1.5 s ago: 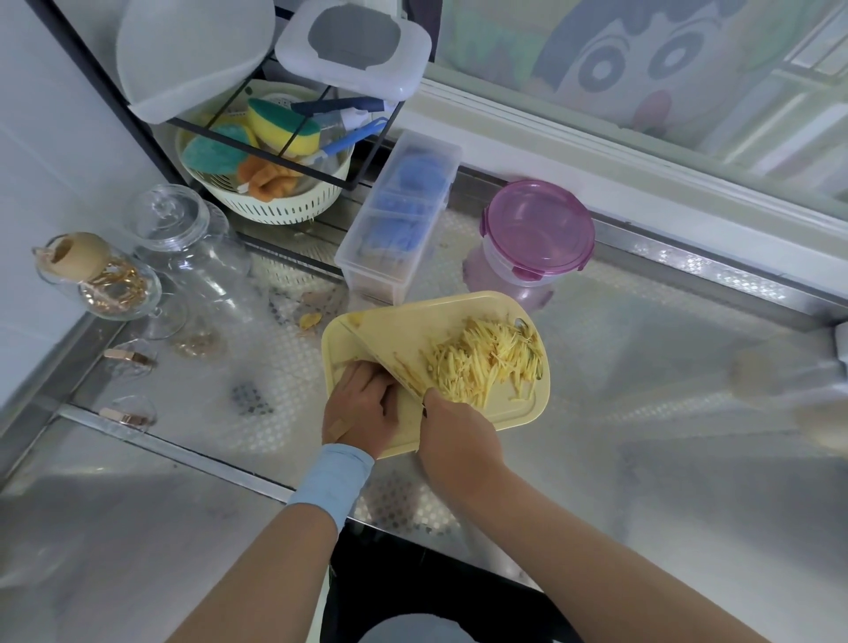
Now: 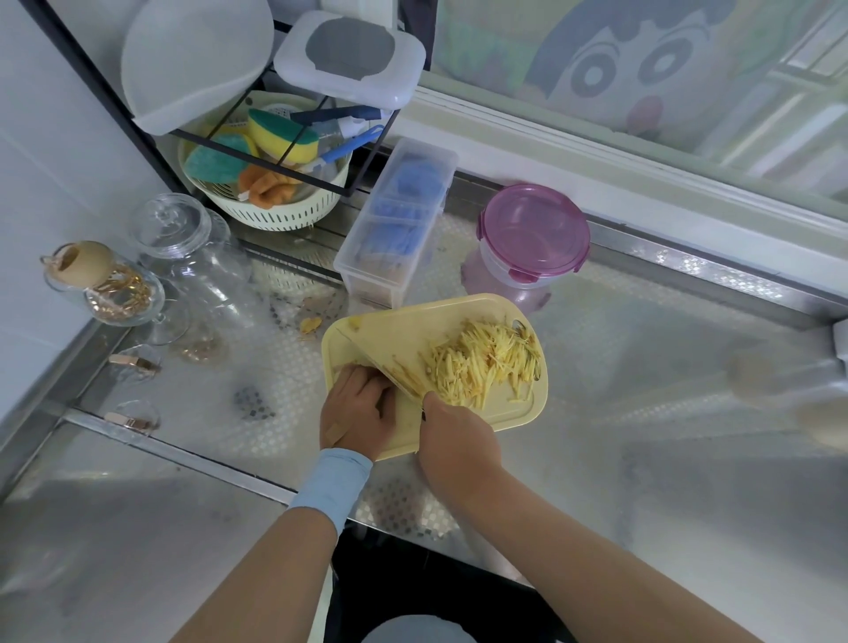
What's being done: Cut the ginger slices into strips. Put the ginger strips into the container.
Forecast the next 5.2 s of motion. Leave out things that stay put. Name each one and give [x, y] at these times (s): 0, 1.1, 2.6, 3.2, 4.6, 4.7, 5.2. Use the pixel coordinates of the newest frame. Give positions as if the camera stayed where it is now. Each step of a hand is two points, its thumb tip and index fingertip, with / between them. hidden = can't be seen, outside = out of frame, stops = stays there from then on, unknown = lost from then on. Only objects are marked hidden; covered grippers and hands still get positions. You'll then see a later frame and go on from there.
cleaver with black handle: [387, 367] [386, 367] [406, 414] stops
round purple lid: [534, 229] [534, 229] [534, 229] [524, 233] [522, 253] stops
left hand: [383, 387]/[387, 389] [385, 389]/[387, 392] [484, 255]/[495, 240] [491, 222]/[487, 219] [521, 219]/[508, 202] [520, 222]/[509, 206] [520, 217]/[512, 199]
right hand: [448, 430]/[436, 425] [437, 413]/[437, 420] [524, 315]/[513, 293] [548, 246]/[574, 212] [562, 200]/[554, 210] [556, 211]/[548, 215] [547, 209]/[552, 220]

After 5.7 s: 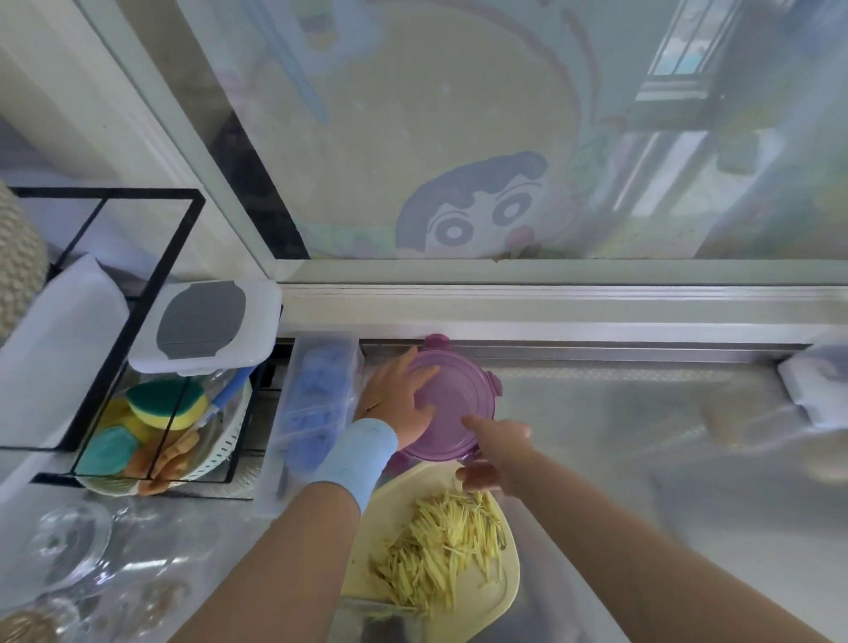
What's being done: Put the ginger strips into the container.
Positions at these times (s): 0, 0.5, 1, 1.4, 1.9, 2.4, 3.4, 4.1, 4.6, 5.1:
cleaver with black handle: [382, 623] [382, 623] [382, 623] [382, 623] [382, 623] [382, 623] [394, 617] [480, 514] [520, 485] [479, 503]
round purple lid: [445, 403] [437, 402] [429, 396] [437, 400] [442, 386] [563, 435] [560, 446] stops
pile of ginger strips: [441, 544] [441, 544] [441, 544] [441, 544] [441, 544] [441, 544] [441, 544] [441, 544] [466, 558] [459, 561]
left hand: [433, 400]/[437, 361] [438, 420]/[414, 366] [406, 385]/[374, 358] [402, 397]/[385, 376] [408, 372]/[393, 368] [547, 435]/[518, 395] outside/[337, 627] [393, 590]/[408, 560] [482, 550]/[498, 509] [449, 580]/[459, 526]
right hand: [458, 420]/[490, 435] [462, 423]/[474, 435] [468, 402]/[476, 412] [481, 397]/[485, 388] [479, 378]/[484, 386] [595, 441]/[616, 424] outside [531, 607]/[534, 635] [567, 576]/[567, 587] [529, 587]/[535, 590]

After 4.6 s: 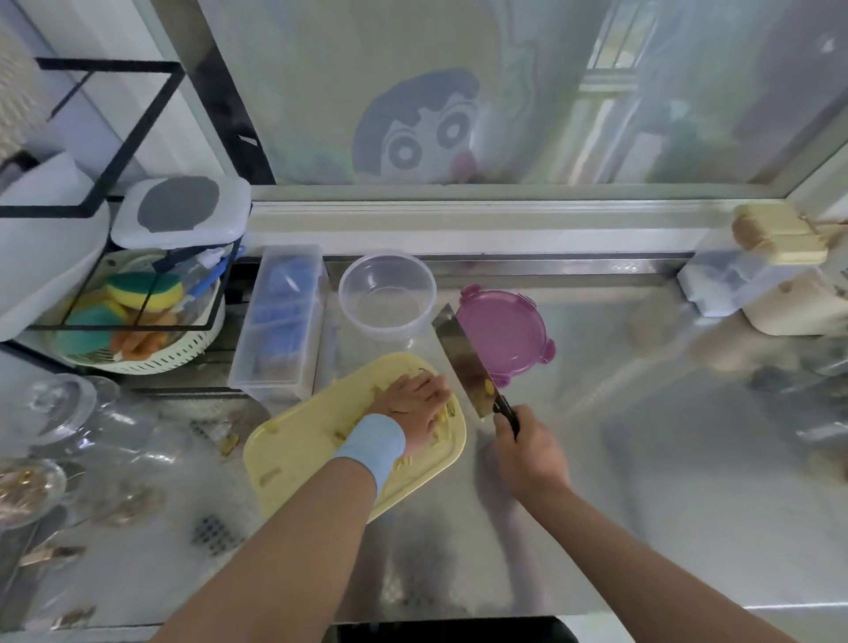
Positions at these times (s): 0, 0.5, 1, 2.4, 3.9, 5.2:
cleaver with black handle: [466, 366] [433, 383] [433, 393] [423, 337] [423, 373] [394, 431]
pile of ginger strips: [421, 427] [415, 426] [395, 423] [397, 314] [386, 304] [386, 304]
left hand: [433, 411]/[447, 382] [405, 432]/[413, 392] [390, 441]/[353, 393] [417, 323]/[409, 294] [369, 410]/[360, 371] [376, 423]/[352, 387]
right hand: [500, 413]/[501, 425] [469, 423]/[476, 430] [463, 434]/[466, 446] [448, 370]/[452, 395] [453, 411]/[466, 438] [398, 469]/[405, 501]

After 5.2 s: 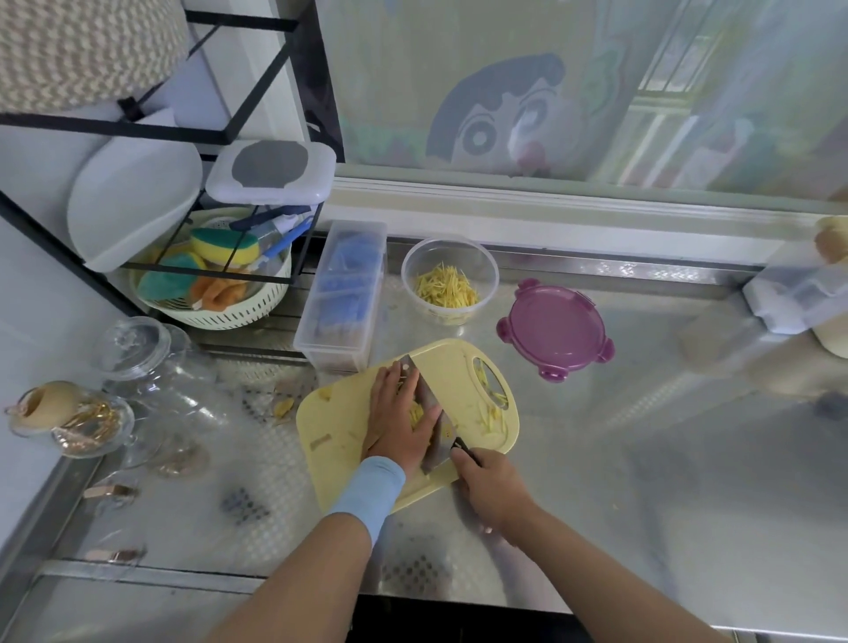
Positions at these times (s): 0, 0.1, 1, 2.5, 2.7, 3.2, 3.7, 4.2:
cleaver with black handle: [435, 419] [436, 409] [486, 237] [502, 378] [532, 367] [469, 361] [444, 350] [444, 345]
left hand: [434, 400]/[412, 362] [432, 387]/[416, 353] [460, 255]/[455, 224] [438, 447]/[418, 380] [451, 416]/[452, 380] [418, 397]/[423, 392] [459, 396]/[465, 391] [457, 382]/[471, 367]
right hand: [454, 448]/[460, 481] [456, 439]/[465, 474] [514, 268]/[512, 299] [534, 418]/[541, 454] [558, 409]/[560, 443] [520, 400]/[522, 410] [501, 352]/[497, 347] [487, 369]/[491, 383]

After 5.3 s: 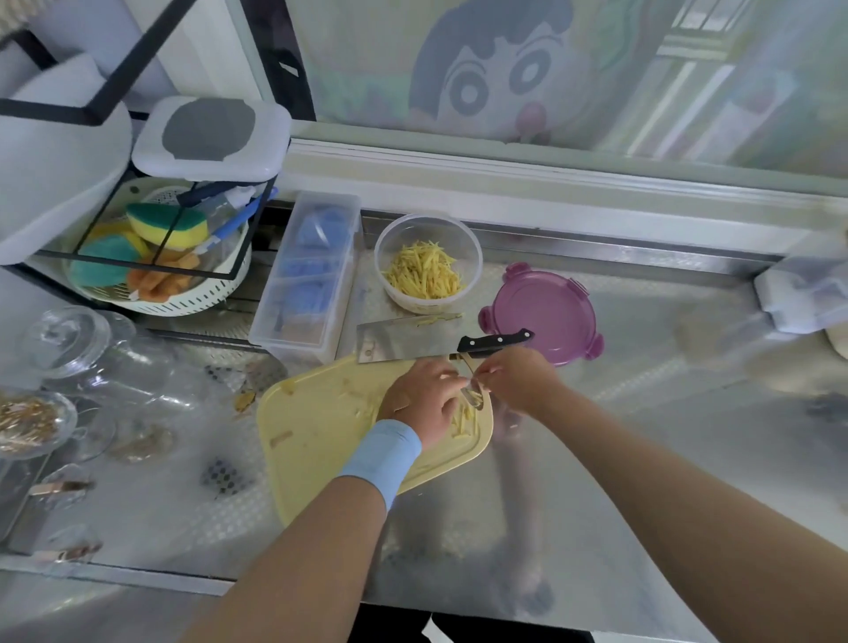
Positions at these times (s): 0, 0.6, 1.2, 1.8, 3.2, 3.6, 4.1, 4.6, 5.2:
cleaver with black handle: [417, 338] [417, 338] [417, 342] [423, 347] [403, 430] [384, 434] [433, 308] [477, 232] [461, 259]
left hand: [453, 393]/[467, 377] [441, 436]/[466, 423] [450, 438]/[472, 422] [396, 435]/[410, 400] [394, 432]/[366, 385] [390, 433]/[366, 384] [426, 269]/[409, 216] [441, 244]/[440, 210] [377, 298]/[400, 282]
right hand: [486, 380]/[476, 391] [476, 381]/[481, 400] [482, 358]/[466, 330] [472, 385]/[477, 369] [423, 480]/[428, 500] [400, 483]/[405, 502] [448, 323]/[438, 349] [511, 255]/[508, 279] [497, 297]/[501, 322]

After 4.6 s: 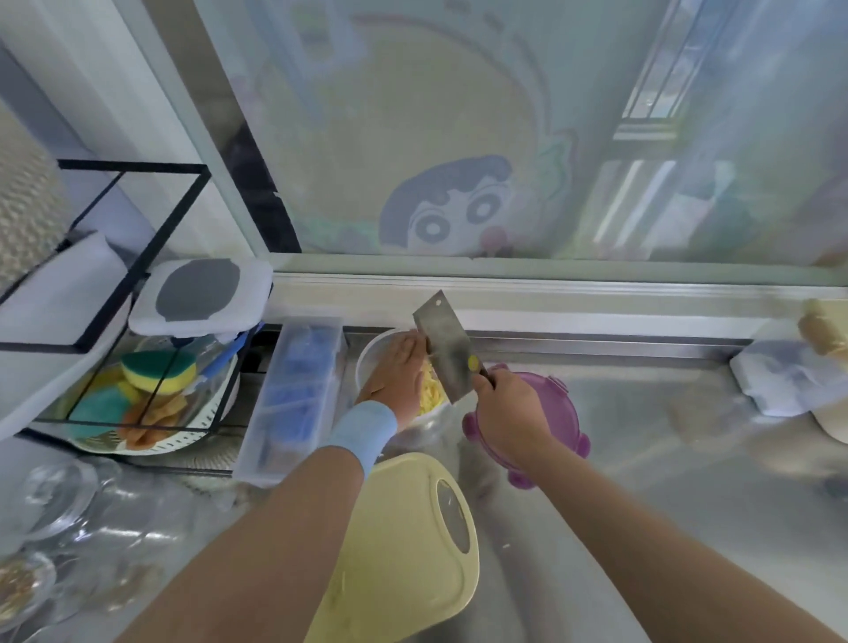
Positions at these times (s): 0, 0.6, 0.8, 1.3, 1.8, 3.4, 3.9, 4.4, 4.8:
cleaver with black handle: [449, 349] [433, 382] [418, 473] [393, 568] [396, 555] [436, 465] [450, 344] [433, 334] [431, 397]
left hand: [417, 363]/[413, 330] [355, 429]/[376, 409] [357, 555]/[353, 504] [321, 592]/[320, 544] [341, 623]/[317, 557] [440, 443]/[429, 394] [409, 367]/[401, 343] [422, 400]/[432, 352] [320, 397]/[339, 398]
right hand: [481, 374]/[481, 395] [469, 421]/[476, 445] [455, 514]/[466, 541] [418, 620]/outside [410, 608]/[424, 630] [439, 491]/[457, 526] [477, 370]/[484, 394] [455, 371]/[468, 396] [473, 421]/[487, 430]

